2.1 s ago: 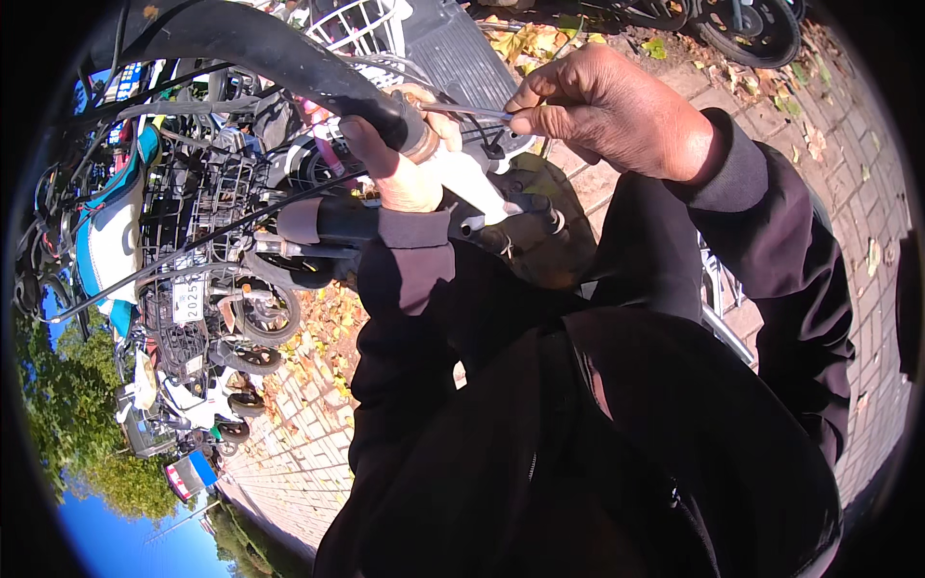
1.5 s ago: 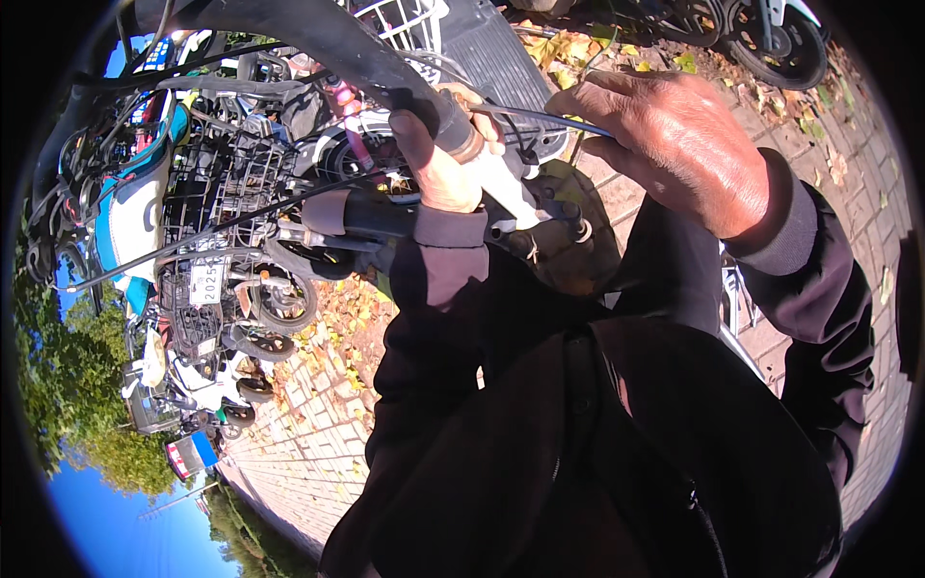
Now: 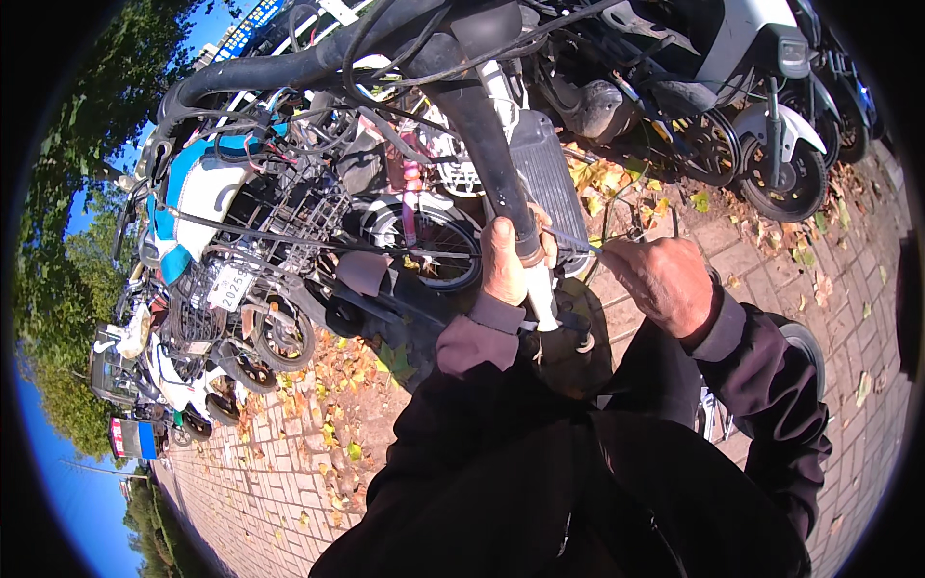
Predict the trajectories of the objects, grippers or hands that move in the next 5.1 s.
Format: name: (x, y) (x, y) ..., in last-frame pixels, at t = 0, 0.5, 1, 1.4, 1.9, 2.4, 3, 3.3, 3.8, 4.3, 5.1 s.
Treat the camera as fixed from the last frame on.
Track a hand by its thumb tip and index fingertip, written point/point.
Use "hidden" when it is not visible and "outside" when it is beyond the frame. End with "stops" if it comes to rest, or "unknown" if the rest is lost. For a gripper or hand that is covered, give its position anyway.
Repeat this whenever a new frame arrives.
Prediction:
black handlebar with stem: (462, 101) (477, 114) (479, 127) (474, 120) (469, 121) (468, 115) (460, 92) (453, 98) (466, 119) (463, 107) (456, 102)
metal hex key: (572, 240) (578, 231) (628, 244) (640, 261) (648, 264) (651, 270) (580, 212) (551, 191) stops
left hand: (489, 225)/(541, 220) (480, 223)/(544, 216) (557, 234)/(549, 222) (545, 218)/(544, 212) (537, 192)/(540, 191) (537, 162)/(536, 168) (513, 109)/(504, 140) (501, 114)/(510, 127) (512, 115)/(505, 161) (511, 109)/(522, 109) (512, 111)/(526, 126)
right hand: (611, 266)/(613, 255) (634, 263)/(627, 237) (655, 272)/(661, 257) (658, 290)/(657, 284) (665, 292)/(665, 291) (666, 294)/(668, 301) (579, 247)/(581, 247) (517, 225)/(515, 202) (518, 224)/(501, 205) (521, 227)/(503, 210) (520, 230)/(507, 216)

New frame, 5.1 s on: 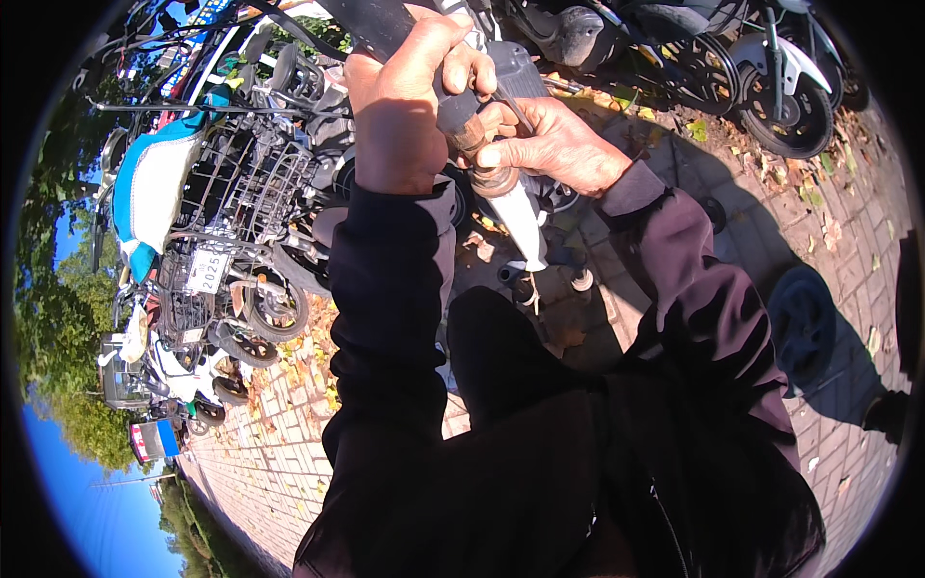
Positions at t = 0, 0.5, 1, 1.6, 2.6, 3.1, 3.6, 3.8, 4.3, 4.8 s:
black handlebar with stem: (371, 20) (375, 24) (375, 21) (415, 44) hidden hidden (411, 131) (362, 99) (352, 111) (351, 118)
metal hex key: (516, 113) (515, 96) (509, 90) (502, 107) hidden hidden hidden hidden hidden hidden
forked metal bracket with ring: (635, 176) (635, 176) (635, 176) (635, 176) (635, 176) (648, 204) (684, 182) (631, 157) (414, 168) (367, 205)
left hand: (443, 18)/(464, 32) (458, 13)/(452, 31) outside outside (288, 127)/(294, 105) (392, 107)/(425, 73) (368, 81)/(390, 76) (418, 110)/(430, 112) (407, 124)/(425, 105) (409, 131)/(424, 88)
right hand: (481, 158)/(466, 145) (466, 137)/(460, 121) (473, 144)/(460, 135) (477, 163)/(468, 155) (632, 201)/(624, 194) (651, 201)/(651, 203) (748, 195)/(736, 188) (742, 186)/(720, 156) (536, 166)/(547, 159) (500, 215)/(513, 189)

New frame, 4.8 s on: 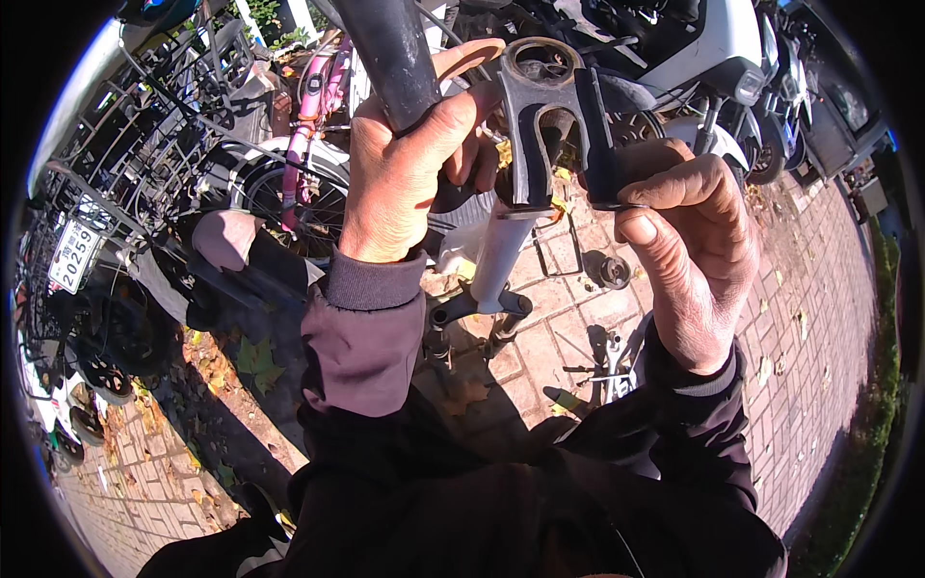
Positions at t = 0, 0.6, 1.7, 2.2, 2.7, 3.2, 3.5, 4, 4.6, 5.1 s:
black handlebar with stem: (387, 43) (338, 60) (368, 93) (383, 94) (378, 47) (391, 33) (391, 30) (362, 81) (297, 131) (306, 147)
forked metal bracket with ring: (556, 118) (524, 134) (463, 252) (498, 258) (572, 354) (562, 354) (558, 343) (555, 346) (551, 351) (545, 345)
left hand: (480, 86)/(490, 54) (459, 107)/(477, 95) (442, 209)/(440, 207) (469, 206)/(477, 199) (444, 169)/(442, 176) (438, 137)/(431, 150) (433, 138)/(421, 150) (360, 186)/(352, 192) (311, 203)/(288, 204) (306, 202)/(278, 190)
right hand: (620, 222)/(627, 197) (584, 234)/(600, 204) (534, 175)/(562, 147) (525, 280)/(532, 279) (577, 355)/(577, 348) (567, 356)/(567, 353) (563, 350)/(567, 345) (560, 352)/(563, 347) (558, 356)/(557, 348) (551, 351)/(551, 345)

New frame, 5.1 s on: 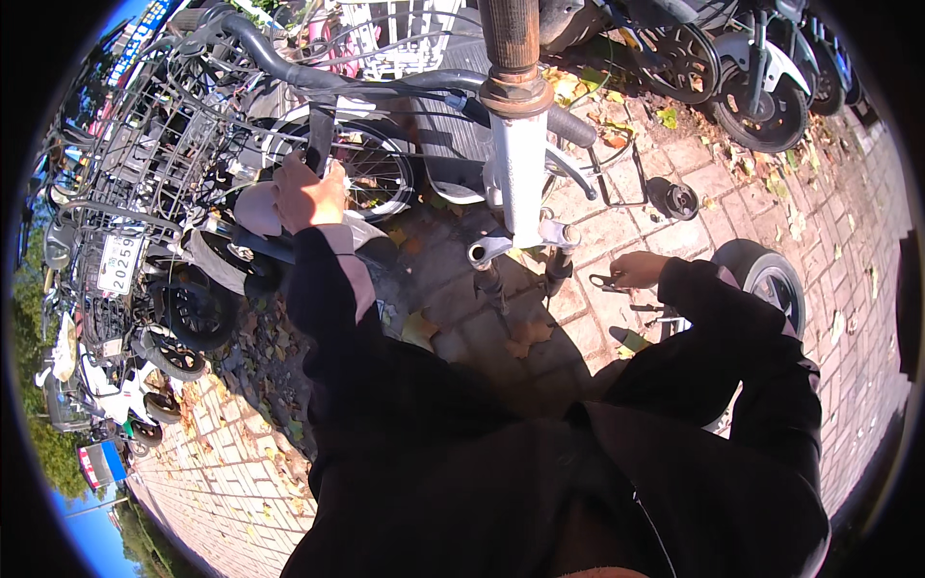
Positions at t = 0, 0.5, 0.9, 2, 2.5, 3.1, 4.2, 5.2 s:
forked metal bracket with ring: (610, 282) (575, 268) stops
large adjustable wrench: hidden hidden hidden hidden (683, 388) (671, 433) hidden (616, 168)
rusty headset locknut: (516, 91) (516, 91) (518, 69) (514, 94) stops
left hand: (330, 158)/(301, 154) (564, 61)/(467, 2) outside (465, 46)/(478, 28) (383, 37)/(408, 50) (428, 35)/(420, 71) (576, 114)/(548, 90) (581, 117)/(546, 73)
right hand: (616, 288)/(617, 281) (641, 133)/(634, 132) (484, 102)/(517, 67) (689, 234)/(689, 235) (681, 402)/(690, 395) (658, 408)/(668, 407) (716, 423)/(718, 410) (769, 273)/(761, 190)

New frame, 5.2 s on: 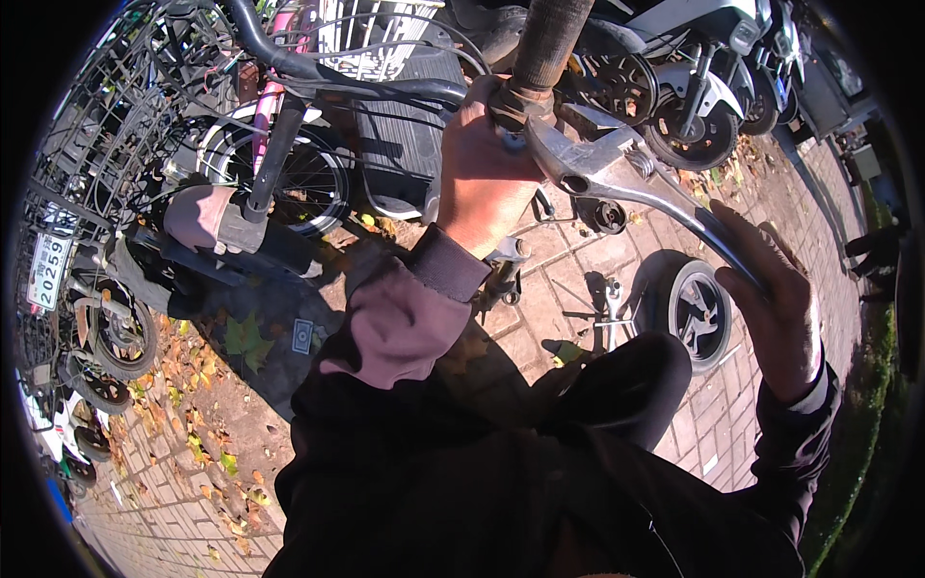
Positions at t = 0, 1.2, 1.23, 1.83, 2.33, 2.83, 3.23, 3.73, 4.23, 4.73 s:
large adjustable wrench: (643, 188) (661, 139) (655, 136) (606, 87) (643, 130) (617, 449) (626, 443) (637, 433) hidden hidden
rusty headset locknut: (523, 107) (544, 98) (539, 99) (525, 106) (527, 102) (527, 102) (527, 102) (527, 102) (525, 101) (536, 102)
left hand: (559, 137)/(533, 93) (552, 134)/(523, 102) (552, 135)/(523, 103) (570, 137)/(541, 104) (535, 133)/(515, 78) (446, 95)/(436, 58) (419, 95)/(436, 66) (408, 86)/(432, 61) (382, 81)/(403, 46) (393, 31)/(403, 30)
right hand: (723, 275)/(717, 207) (715, 223)/(695, 159) (712, 220)/(691, 157) (630, 105)/(606, 69) (641, 151)/(645, 141) (619, 380)/(620, 382) (616, 422)/(619, 427) (655, 311)/(661, 304) (496, 136)/(543, 59) (603, 53)/(599, 26)

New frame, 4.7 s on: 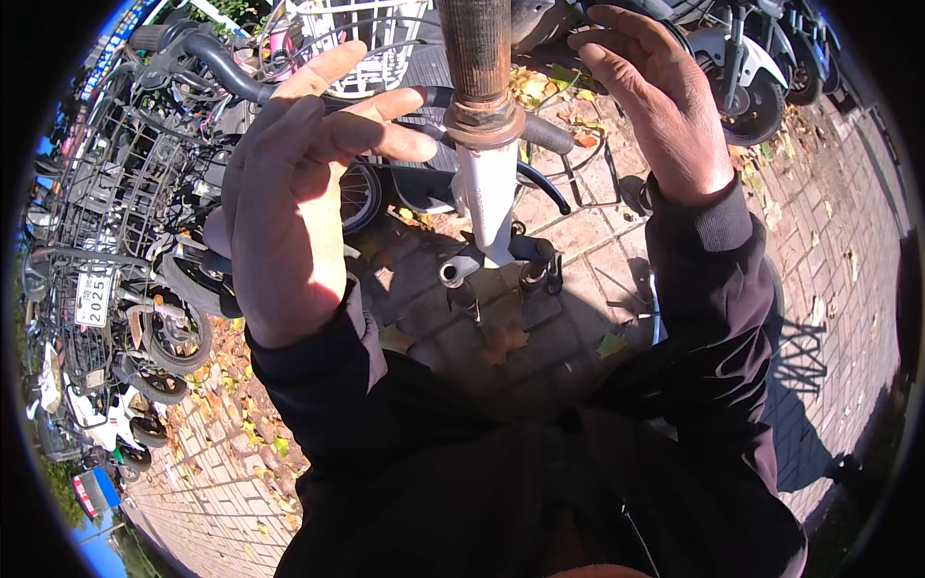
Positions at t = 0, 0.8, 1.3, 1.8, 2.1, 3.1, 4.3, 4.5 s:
rusty knurled stem tube: (477, 43) (477, 43) (477, 43) (477, 43) (477, 43) (483, 45) outside outside
left hand: (308, 82)/(352, 55) (246, 93)/(345, 25) (262, 93)/(333, 36) (305, 90)/(365, 57) (312, 116)/(341, 46) (479, 126)/(481, 82) (500, 102)/(503, 67) (497, 110)/(492, 70)
right hand: (581, 30)/outside (567, 11)/outside (592, 18)/outside (491, 124)/(552, 5) (559, 91)/(578, 5) outside unknown

